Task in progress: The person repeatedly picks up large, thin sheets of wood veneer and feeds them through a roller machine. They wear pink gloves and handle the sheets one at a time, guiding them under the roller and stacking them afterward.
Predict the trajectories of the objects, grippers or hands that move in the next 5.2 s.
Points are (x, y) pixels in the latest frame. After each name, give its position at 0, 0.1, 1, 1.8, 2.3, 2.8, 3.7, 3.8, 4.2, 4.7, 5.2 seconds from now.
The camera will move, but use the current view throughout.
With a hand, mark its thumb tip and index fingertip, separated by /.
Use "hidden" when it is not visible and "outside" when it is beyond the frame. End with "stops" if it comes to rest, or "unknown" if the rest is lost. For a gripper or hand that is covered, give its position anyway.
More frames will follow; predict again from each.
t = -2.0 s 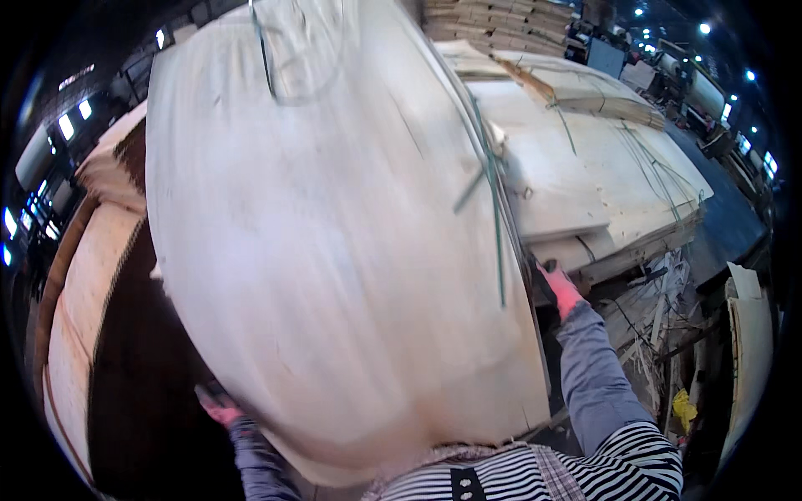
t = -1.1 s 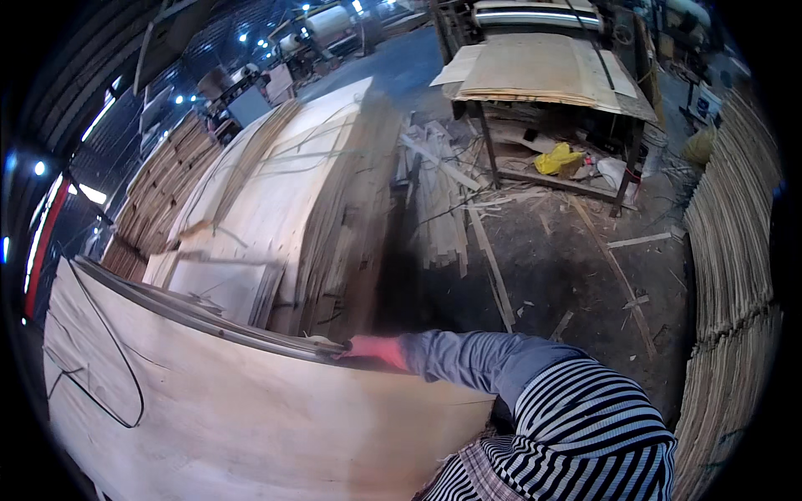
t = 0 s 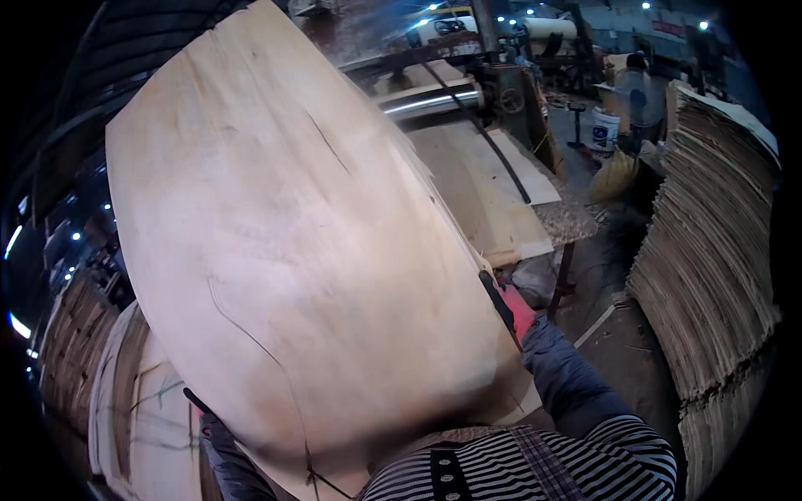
bundle of veneer sheets: (307, 244) (329, 226) (436, 292) (419, 256) (442, 268) (433, 237) (434, 255) stops
pale veneer sheet: hidden hidden hidden hidden hidden hidden (355, 220) (353, 219) (357, 199) (369, 157) (379, 144)
left hand: (235, 365)/(216, 353) (249, 315)/(230, 306) (311, 313)/(297, 299) (310, 374)/(332, 368) (317, 346)/(333, 348) (328, 319)/(340, 321) (302, 273)/(310, 270) (298, 265)/(305, 262) (307, 254)/(310, 239) (290, 218)/(298, 216) (312, 305)/(301, 295)
right hand: (489, 283)/(482, 296) (490, 250)/(487, 263) (372, 322)/(381, 286) (442, 307)/(448, 278) (452, 338)/(461, 314) (436, 268)/(448, 252) (419, 264)/(416, 239) (412, 268)/(409, 239) (421, 257)/(413, 232) (385, 176)/(380, 161) (388, 175)/(387, 165)

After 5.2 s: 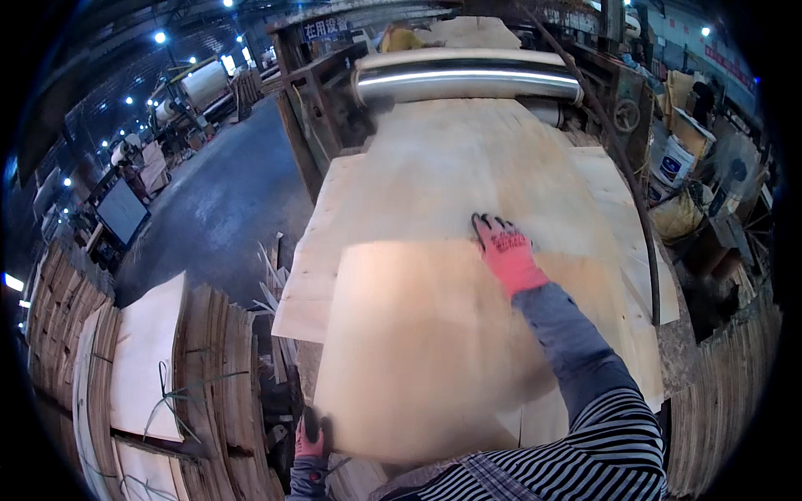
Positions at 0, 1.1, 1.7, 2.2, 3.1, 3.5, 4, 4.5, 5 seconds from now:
pale veneer sheet: (445, 326) (420, 316) (415, 251) (440, 157) hidden hidden hidden hidden hidden
pale veneer sheet: hidden hidden (403, 406) (403, 406) (369, 380) (384, 372) (413, 274) (465, 160) hidden
pale veneer sheet: hidden hidden hidden hidden hidden hidden (391, 415) (391, 415) (405, 373)
left hand: (322, 430)/(303, 412) (325, 435)/(328, 400) (298, 370)/(302, 345) (323, 427)/(310, 406) (278, 404)/(288, 382) (317, 413)/(316, 393) (320, 415)/(318, 395) (320, 412)/(321, 400) (302, 412)/(313, 401)
right hand: (479, 243)/(480, 219) (502, 457)/(510, 422) (497, 354)/(496, 317) (471, 265)/(476, 234) (430, 467)/(439, 422) (432, 464)/(451, 413) (491, 383)/(495, 335) (471, 220)/(480, 198) (486, 464)/(502, 407)

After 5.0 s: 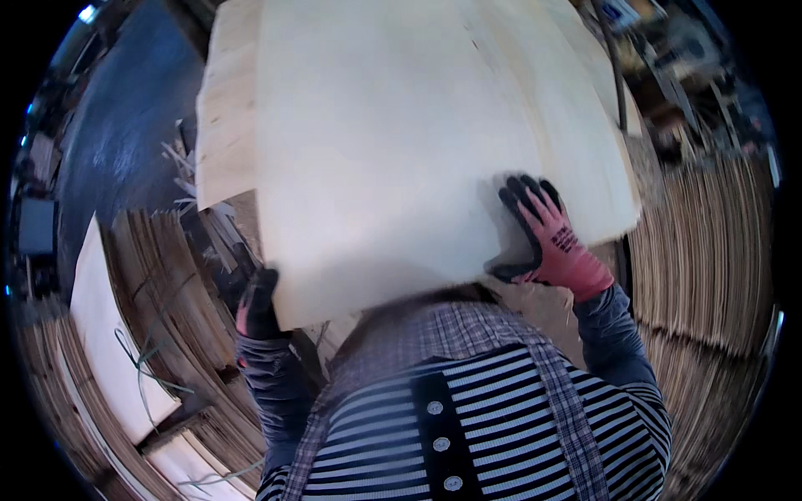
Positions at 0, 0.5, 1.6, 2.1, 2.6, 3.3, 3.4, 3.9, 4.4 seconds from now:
pale veneer sheet: (420, 144) (469, 130) outside hidden hidden hidden hidden hidden hidden
pale veneer sheet: hidden hidden (415, 41) (382, 122) outside outside outside hidden hidden
knotty veneer sheet: hidden hidden hidden (274, 204) (274, 204) (382, 101) (375, 107) (405, 142) (387, 5)
left hand: (271, 284)/(278, 263) (303, 278)/(283, 251) (307, 263)/(311, 257) (409, 342)/(413, 282) (250, 266)/(256, 243) (304, 278)/(283, 269) (293, 269)/(287, 251) (371, 328)/(319, 221) (248, 231)/(235, 204)
right hand: (511, 274)/(513, 198) (533, 270)/(539, 215) (465, 191)/(460, 124) (602, 233)/(612, 205) (512, 159)/(500, 107) (424, 88)/(427, 45) (455, 147)/(454, 96) (541, 267)/(545, 230) (499, 198)/(487, 153)

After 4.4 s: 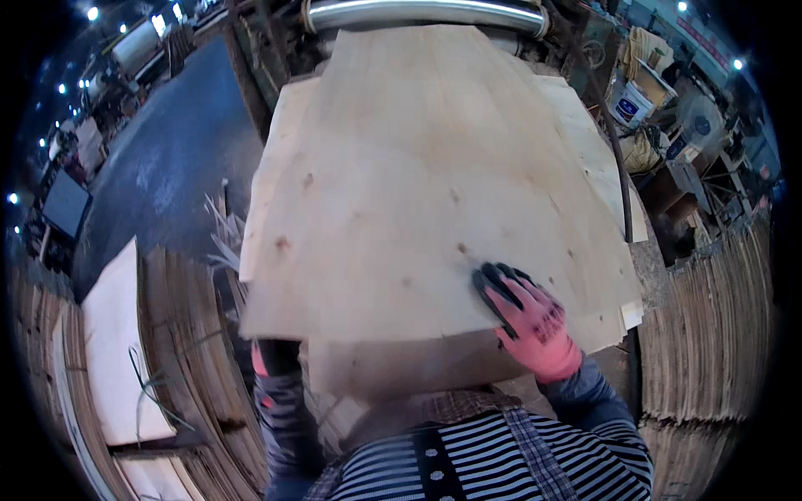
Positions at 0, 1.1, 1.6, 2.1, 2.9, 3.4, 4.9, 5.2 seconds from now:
knotty veneer sheet: (432, 188) (370, 84) hidden hidden hidden hidden hidden hidden
knotty veneer sheet: (414, 363) (428, 244) (380, 266) (439, 96) hidden hidden hidden hidden
cream veneer sheet: hidden hidden hidden (431, 246) (443, 249) (383, 225) hidden hidden
pale veneer sheet: hidden hidden hidden hidden hidden hidden (399, 289) (411, 301)
left hand: (293, 314)/(285, 289) (354, 410)/(353, 350) (275, 388)/(275, 349) (317, 360)/(317, 355) (381, 433)/(392, 401) (220, 340)/(213, 307) (291, 362)/(275, 295) (300, 420)/(292, 350)
right hand: (500, 322)/(494, 287) (519, 376)/(523, 340) (528, 408)/(541, 375) (446, 165)/(447, 137) (557, 377)/(569, 347) (509, 373)/(524, 335) (523, 366)/(527, 335) (599, 379)/(613, 350)

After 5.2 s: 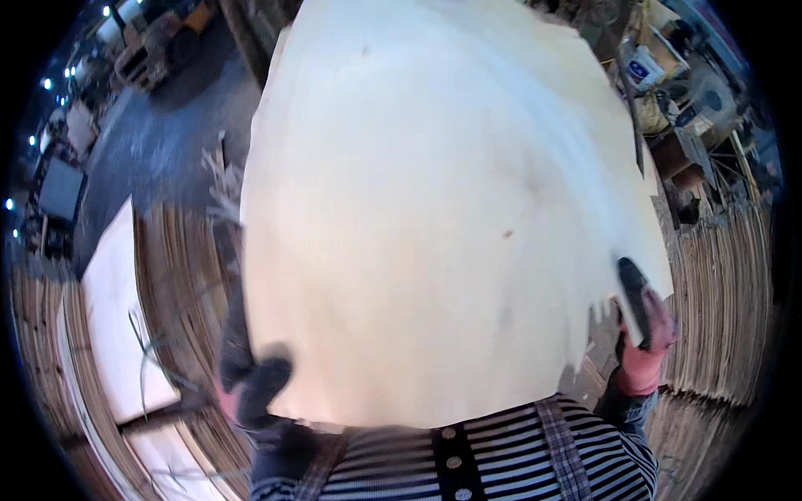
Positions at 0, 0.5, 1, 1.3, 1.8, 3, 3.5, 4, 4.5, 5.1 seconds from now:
pale veneer sheet: (439, 207) (489, 32) outside outside hidden hidden hidden hidden hidden hidden
veneer sheet with dark knots: hidden (474, 184) (492, 147) (528, 177) (539, 152) (529, 101) (537, 17) outside outside hidden
tan veneer sheet: hidden hidden hidden hidden hidden hidden hidden (497, 144) (470, 154) (418, 199)
left hand: (309, 361)/(297, 271) (320, 285)/(296, 260) (322, 300)/(306, 283) (330, 296)/(326, 258) (264, 272)/(261, 235) (321, 288)/(320, 254) (301, 222)/(303, 205) (341, 306)/(305, 288) (314, 306)/(310, 262) (316, 310)/(302, 261)
right hand: (625, 317)/(639, 285) (508, 122)/(497, 94) (550, 259)/(537, 185) (557, 468)/(593, 449) (568, 300)/(581, 257) (560, 307)/(564, 269) (554, 123)/(552, 96) (478, 132)/(481, 97) (506, 331)/(517, 280) (507, 328)/(514, 277)

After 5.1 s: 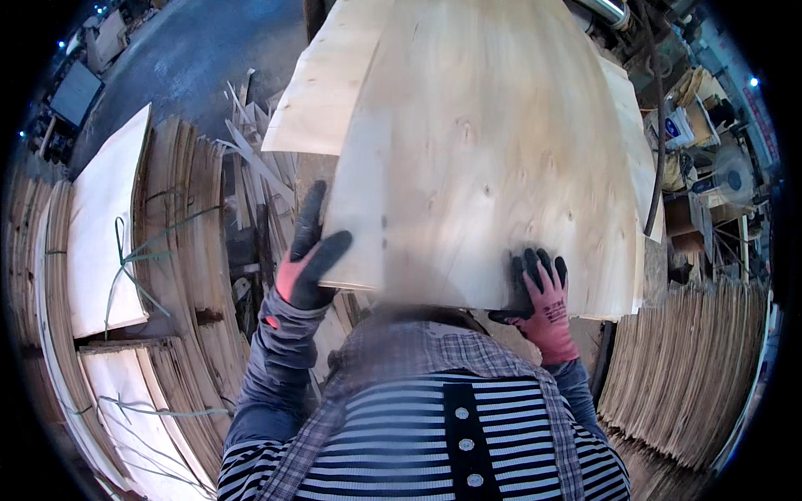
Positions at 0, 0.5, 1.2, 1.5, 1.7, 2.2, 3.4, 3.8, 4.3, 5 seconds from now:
tan veneer sheet: (489, 157) (534, 79) outside outside hidden hidden hidden hidden hidden hidden
streaked knotty veneer sheet: hidden (471, 250) (471, 250) (511, 128) (515, 140) (488, 127) hidden hidden hidden hidden
pale veneer sheet with brown streak: hidden hidden hidden hidden hidden hidden (403, 142) (440, 169) (515, 38) outside
left hand: (343, 245)/(337, 194) (328, 247)/(332, 236) (336, 251)/(336, 240) (334, 242)/(358, 234) (420, 259)/(430, 229) (330, 248)/(337, 231) (356, 278)/(367, 243) (386, 350)/(407, 284) (350, 269)/(328, 248) (330, 260)/(321, 231)
right hand: (508, 317)/(527, 269) (566, 219)/(578, 179) (489, 165)/(498, 126) (496, 329)/(511, 275) (501, 325)/(526, 285) (507, 323)/(515, 288) (495, 324)/(524, 259) (558, 331)/(573, 306) (526, 157)/(526, 121) (489, 286)/(506, 239)

